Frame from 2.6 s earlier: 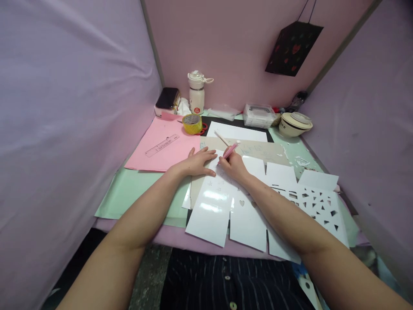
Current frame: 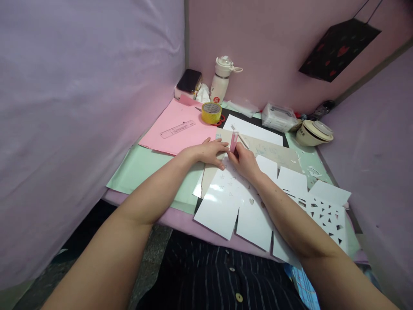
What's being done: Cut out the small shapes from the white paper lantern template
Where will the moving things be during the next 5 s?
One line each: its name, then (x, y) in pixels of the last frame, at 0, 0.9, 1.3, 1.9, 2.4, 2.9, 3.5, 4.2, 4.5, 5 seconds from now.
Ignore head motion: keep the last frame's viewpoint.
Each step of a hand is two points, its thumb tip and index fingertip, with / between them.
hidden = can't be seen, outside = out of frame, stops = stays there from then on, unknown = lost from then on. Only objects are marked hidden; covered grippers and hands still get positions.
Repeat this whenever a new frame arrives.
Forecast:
pink craft knife: (233, 144) (253, 147) (252, 148) (248, 149) (247, 148) (247, 149) (247, 149) (249, 148) (249, 149) (252, 156)
right hand: (228, 152)/(233, 154) (240, 147)/(241, 150) (238, 149)/(238, 149) (234, 154)/(235, 156) (233, 155)/(235, 157) (233, 155)/(235, 157) (234, 155)/(238, 157) (236, 155)/(240, 156) (237, 155)/(236, 156) (236, 156)/(237, 160)

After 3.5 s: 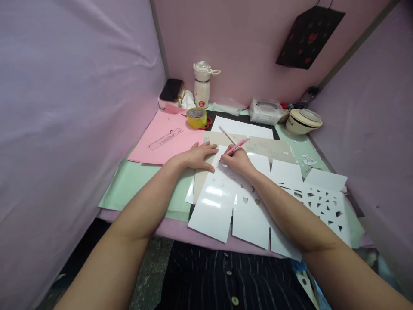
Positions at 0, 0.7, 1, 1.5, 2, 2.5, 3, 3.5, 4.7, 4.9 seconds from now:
pink craft knife: (234, 149) (235, 148) (236, 149) (240, 155) stops

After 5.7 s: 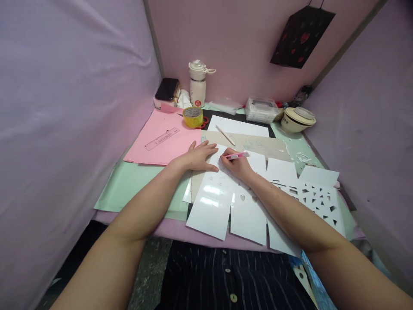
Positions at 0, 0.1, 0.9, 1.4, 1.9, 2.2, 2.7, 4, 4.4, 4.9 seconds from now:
pink craft knife: (236, 156) (235, 156) (238, 152) (242, 148) (242, 158) (239, 148) (237, 132) (230, 154) (228, 158) (228, 158)
white paper lantern template: (265, 198) (265, 198) (265, 198) (268, 193) (266, 191) (265, 189) (265, 163) (261, 164) stops
right hand: (221, 157)/(225, 161) (222, 157)/(225, 161) (222, 153)/(223, 157) (227, 149)/(224, 148) (236, 150)/(235, 145) (236, 150)/(239, 143) (230, 125)/(232, 123) (217, 157)/(220, 159) stops

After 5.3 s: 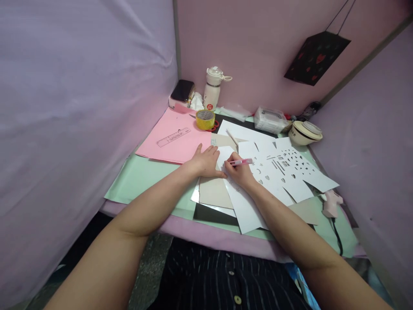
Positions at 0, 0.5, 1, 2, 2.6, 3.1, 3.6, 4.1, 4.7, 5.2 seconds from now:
pink craft knife: (239, 162) (242, 161) (240, 161) (240, 163) (247, 150) (244, 152) (242, 154) (241, 152) (237, 147) (237, 147)
right hand: (227, 163)/(231, 166) (227, 162)/(231, 165) (226, 162)/(230, 165) (227, 164)/(232, 166) (231, 154)/(232, 155) (230, 157)/(234, 158) (228, 159)/(233, 161) (227, 159)/(233, 160) stops

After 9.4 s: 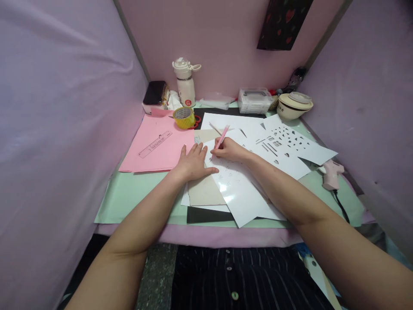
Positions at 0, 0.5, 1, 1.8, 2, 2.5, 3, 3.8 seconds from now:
pink craft knife: (221, 140) (222, 139) (222, 138) (230, 138) (230, 138) (233, 135) (233, 133) (238, 127)
left hand: (219, 168)/(207, 146) (219, 168)/(208, 147) (219, 169)/(207, 147) (210, 154)/(207, 146) (213, 156)/(214, 152) (219, 154)/(217, 145) (190, 133)/(192, 132) (206, 146)/(201, 143)
right hand: (212, 153)/(218, 152) (213, 152)/(219, 150) (213, 151)/(219, 150) (218, 148)/(224, 146) (218, 149)/(223, 146) (222, 141)/(226, 141) (221, 141)/(225, 141) (229, 130)/(230, 130)

